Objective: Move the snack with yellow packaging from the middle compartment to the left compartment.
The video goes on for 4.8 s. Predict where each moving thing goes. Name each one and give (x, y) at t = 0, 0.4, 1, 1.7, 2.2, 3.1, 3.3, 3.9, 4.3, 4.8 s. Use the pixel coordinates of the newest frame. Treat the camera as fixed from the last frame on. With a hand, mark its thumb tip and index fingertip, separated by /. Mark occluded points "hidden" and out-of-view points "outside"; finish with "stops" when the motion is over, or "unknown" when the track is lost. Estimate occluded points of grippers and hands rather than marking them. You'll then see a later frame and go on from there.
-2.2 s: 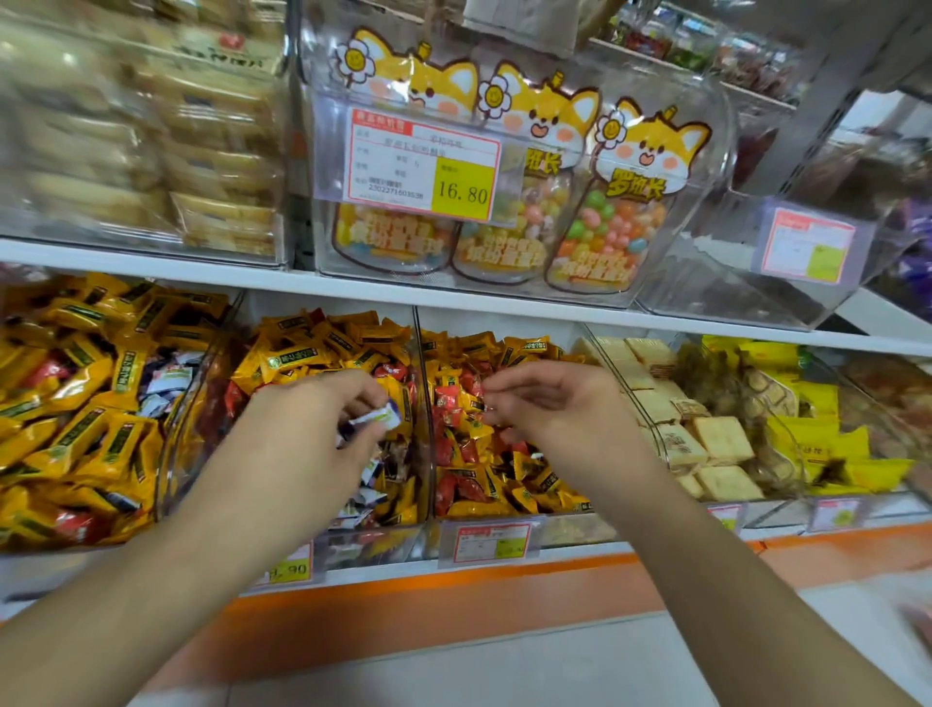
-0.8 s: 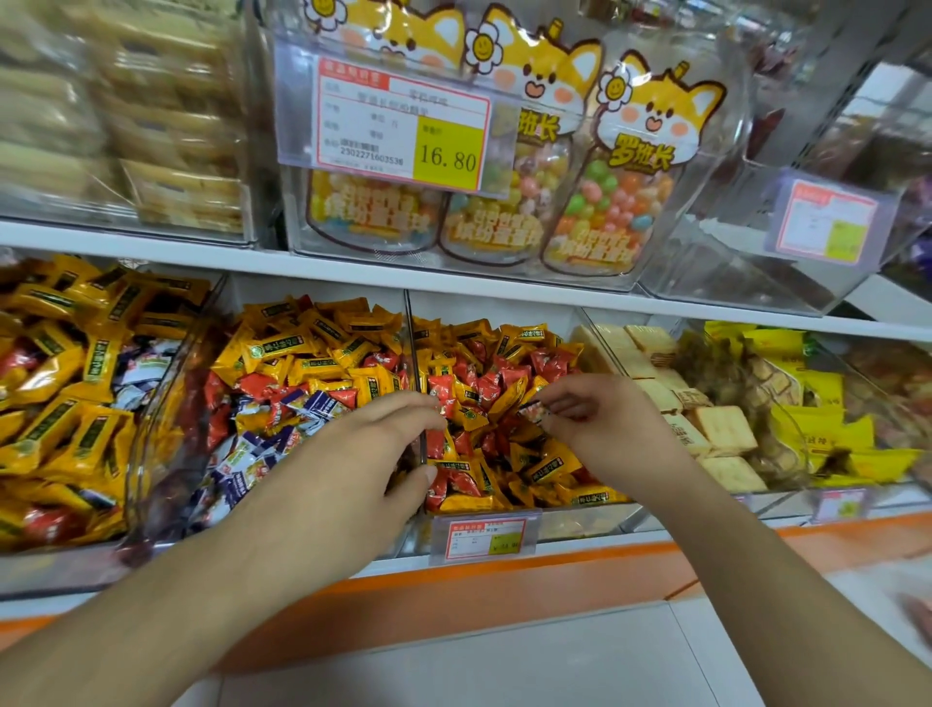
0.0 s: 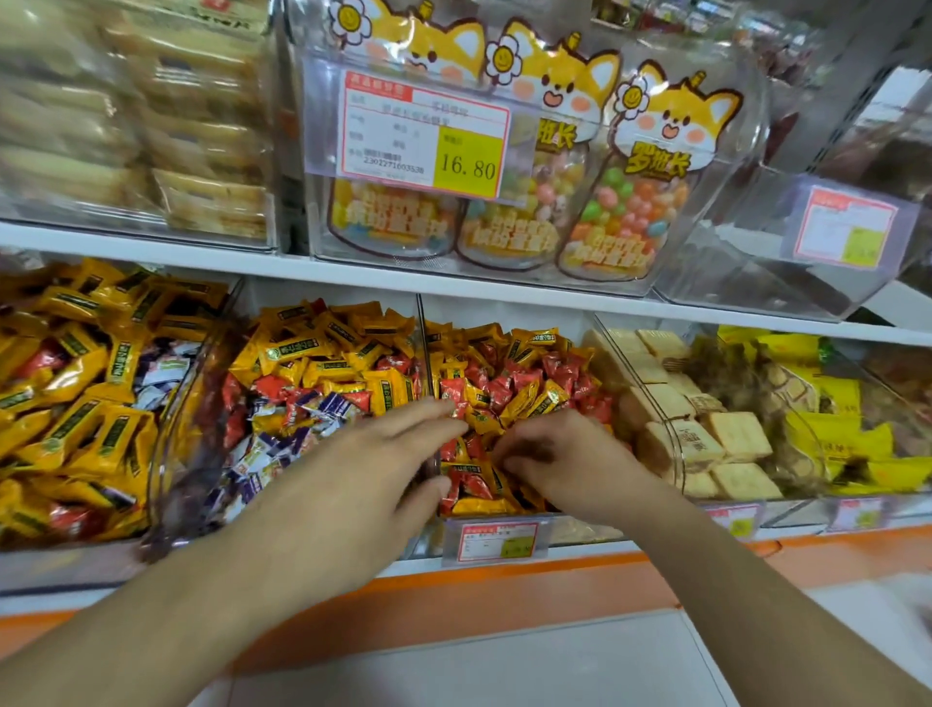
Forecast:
white and purple wrapped candy: hidden hidden hidden (537, 407) (370, 438) hidden hidden hidden hidden hidden
left hand: (457, 466)/(480, 394) (458, 472)/(475, 408) (461, 470)/(477, 398) (458, 458)/(473, 416) (400, 433)/(413, 359) (441, 461)/(459, 383) (441, 460)/(459, 383) (452, 467)/(466, 390) (539, 465)/(542, 397) (576, 462)/(573, 442)
right hand: (511, 458)/(491, 457) (556, 460)/(528, 445) (538, 471)/(514, 444) (545, 394)/(542, 390) (537, 407)/(522, 384) (522, 439)/(515, 409) (541, 429)/(530, 401) (499, 459)/(495, 391) (670, 442)/(633, 392) (666, 450)/(643, 401)

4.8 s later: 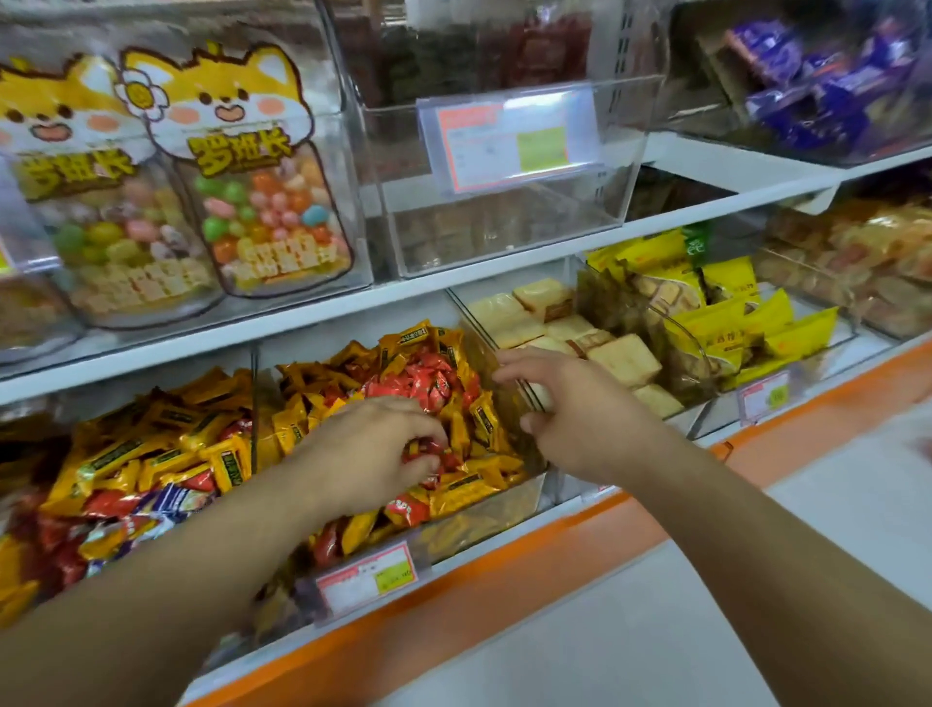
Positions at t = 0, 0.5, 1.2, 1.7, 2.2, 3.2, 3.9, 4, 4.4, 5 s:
white and purple wrapped candy: hidden hidden (409, 416) (404, 417) (400, 417) (315, 408) hidden hidden hidden hidden
white and purple wrapped candy: hidden hidden hidden hidden hidden hidden (410, 410) (408, 410) (396, 412) (209, 440)
left hand: (446, 459)/(448, 437) (387, 453)/(405, 426) (389, 422)/(369, 424) (378, 435)/(396, 401) (377, 446)/(408, 418) (323, 406)/(326, 402) (280, 491)/(303, 435) (278, 491)/(303, 437) (287, 491)/(305, 443) (227, 457)/(218, 395)
right hand: (530, 414)/(493, 372) (530, 413)/(490, 375) (452, 420)/(411, 383) (430, 424)/(401, 403) (443, 420)/(409, 410) (378, 389)/(373, 378) (409, 416)/(389, 393) (411, 419)/(386, 394) (407, 418)/(390, 405) (323, 397)/(321, 393)

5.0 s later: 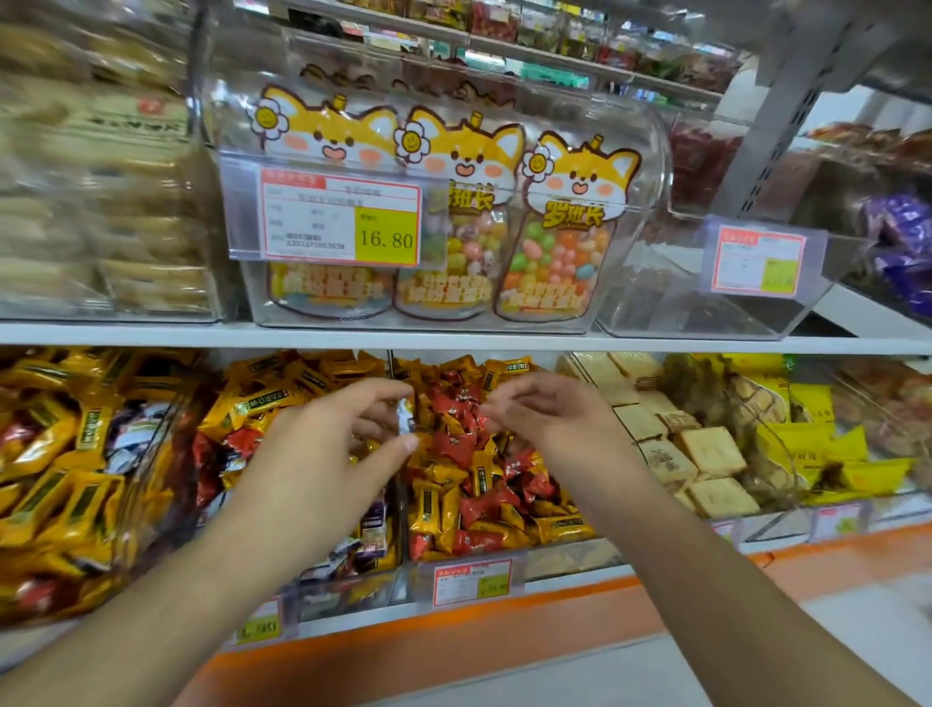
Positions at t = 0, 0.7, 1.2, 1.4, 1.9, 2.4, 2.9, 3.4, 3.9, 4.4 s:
white and purple wrapped candy: hidden hidden hidden hidden hidden (503, 426) (294, 472) hidden hidden hidden
red wrapped candy: hidden hidden hidden hidden hidden hidden (494, 424) (461, 445) (470, 407) (287, 464)
left hand: (416, 438)/(421, 383) (445, 493)/(453, 437) (449, 495)/(449, 440) (445, 494)/(450, 438) (444, 494)/(448, 442) (442, 465)/(444, 413) (323, 480)/(334, 417) (361, 479)/(371, 437) (370, 467)/(386, 433) (259, 484)/(268, 468)
right hand: (491, 408)/(492, 405) (535, 451)/(525, 444) (525, 459)/(499, 444) (530, 459)/(512, 442) (528, 457)/(517, 455) (517, 414)/(517, 419) (522, 429)/(512, 422) (455, 442)/(457, 427) (481, 412)/(474, 399) (272, 481)/(284, 464)

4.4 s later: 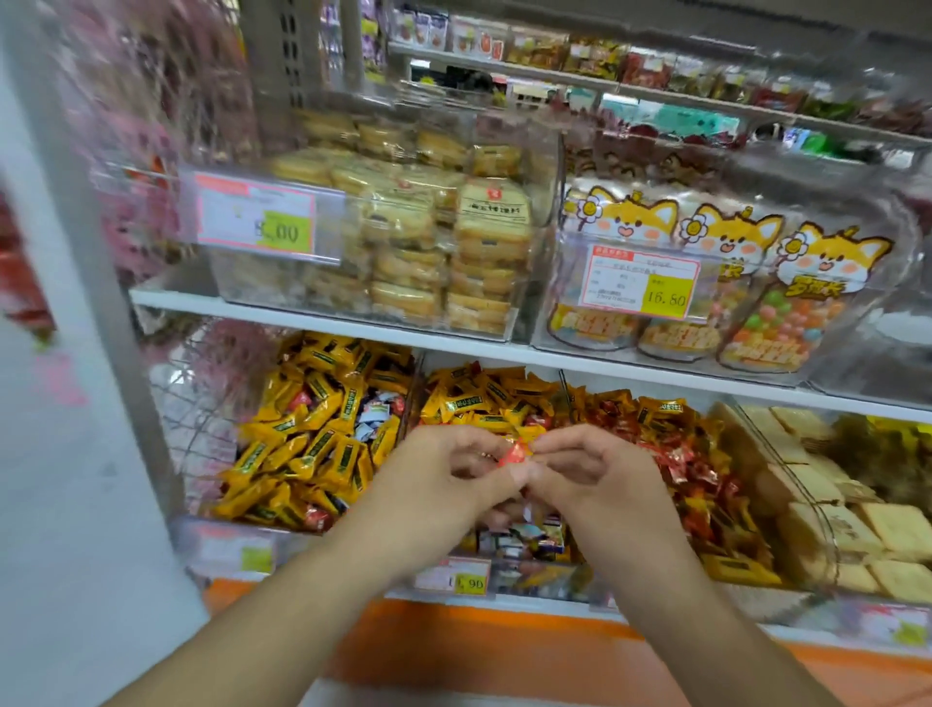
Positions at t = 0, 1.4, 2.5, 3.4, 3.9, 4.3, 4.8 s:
red wrapped candy: (513, 456) (338, 441) stops
bunch of red wrapped candies: hidden (613, 439) (539, 454) (303, 512) stops
bunch of red wrapped candies: hidden hidden hidden hidden (633, 451) (637, 449) (664, 437)
left hand: (527, 466)/(521, 456) (612, 512)/(620, 442) (522, 466)/(524, 454) (333, 396)/(355, 385) (558, 486)/(579, 430) (614, 519)/(634, 458) (614, 519)/(633, 466)
right hand: (523, 466)/(533, 455) (631, 453)/(623, 429) (557, 451)/(554, 425) (387, 445)/(391, 381) (648, 444)/(637, 423) (628, 458)/(616, 426) (666, 439)/(668, 424)

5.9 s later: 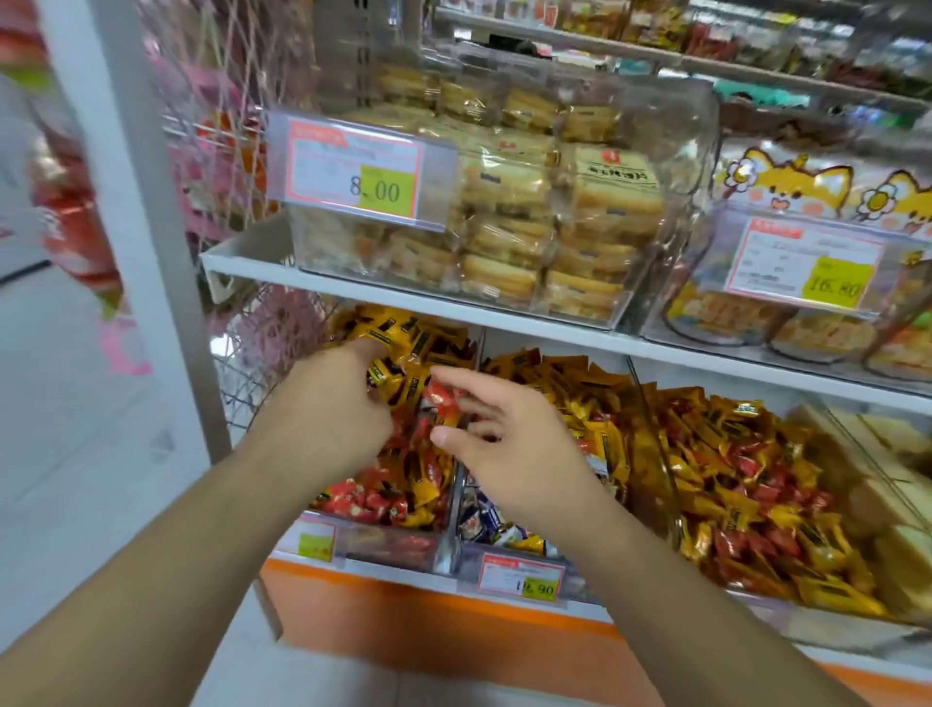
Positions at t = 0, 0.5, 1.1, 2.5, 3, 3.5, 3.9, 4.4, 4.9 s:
bunch of red wrapped candies: (441, 402) (434, 418) (425, 436) stops
bunch of red wrapped candies: hidden hidden (689, 422) (405, 401) (395, 476) stops
left hand: (371, 395)/(392, 341) (546, 430)/(563, 388) (714, 515)/(727, 446) (448, 411)/(441, 366) unknown
right hand: (436, 424)/(429, 362) (665, 427)/(644, 405) (677, 421)/(679, 403) (595, 432)/(582, 430) (715, 433)/(702, 421) (700, 442)/(688, 439) (747, 445)/(738, 445) (691, 442)/(673, 421) (734, 450)/(732, 443)

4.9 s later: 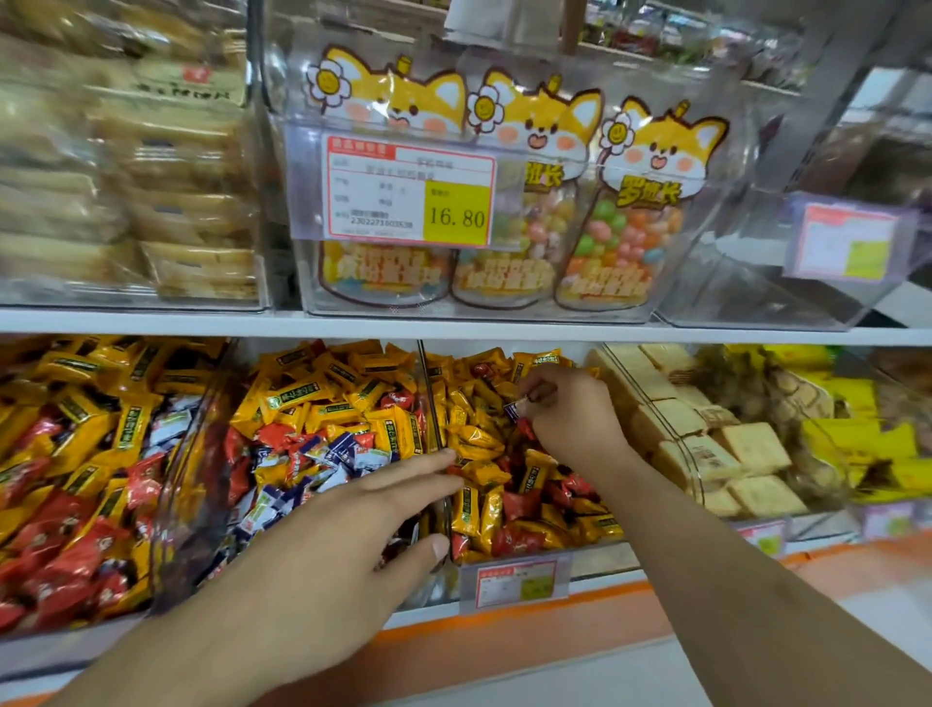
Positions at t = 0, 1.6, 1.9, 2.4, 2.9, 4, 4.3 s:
bunch of red wrapped candies: hidden (539, 432) (554, 422) (414, 424) (191, 461) (89, 508) (89, 508)
left hand: (446, 538)/(472, 467) (460, 516)/(480, 438) (457, 512)/(486, 442) (417, 452)/(408, 383) (141, 460)/(155, 448) (434, 489)/(451, 406) (465, 504)/(476, 431)
right hand: (526, 406)/(521, 399) (540, 441)/(532, 433) (559, 415)/(554, 409) (428, 423)/(423, 404) (213, 428)/(207, 420) (572, 429)/(536, 414) (512, 511)/(497, 450)

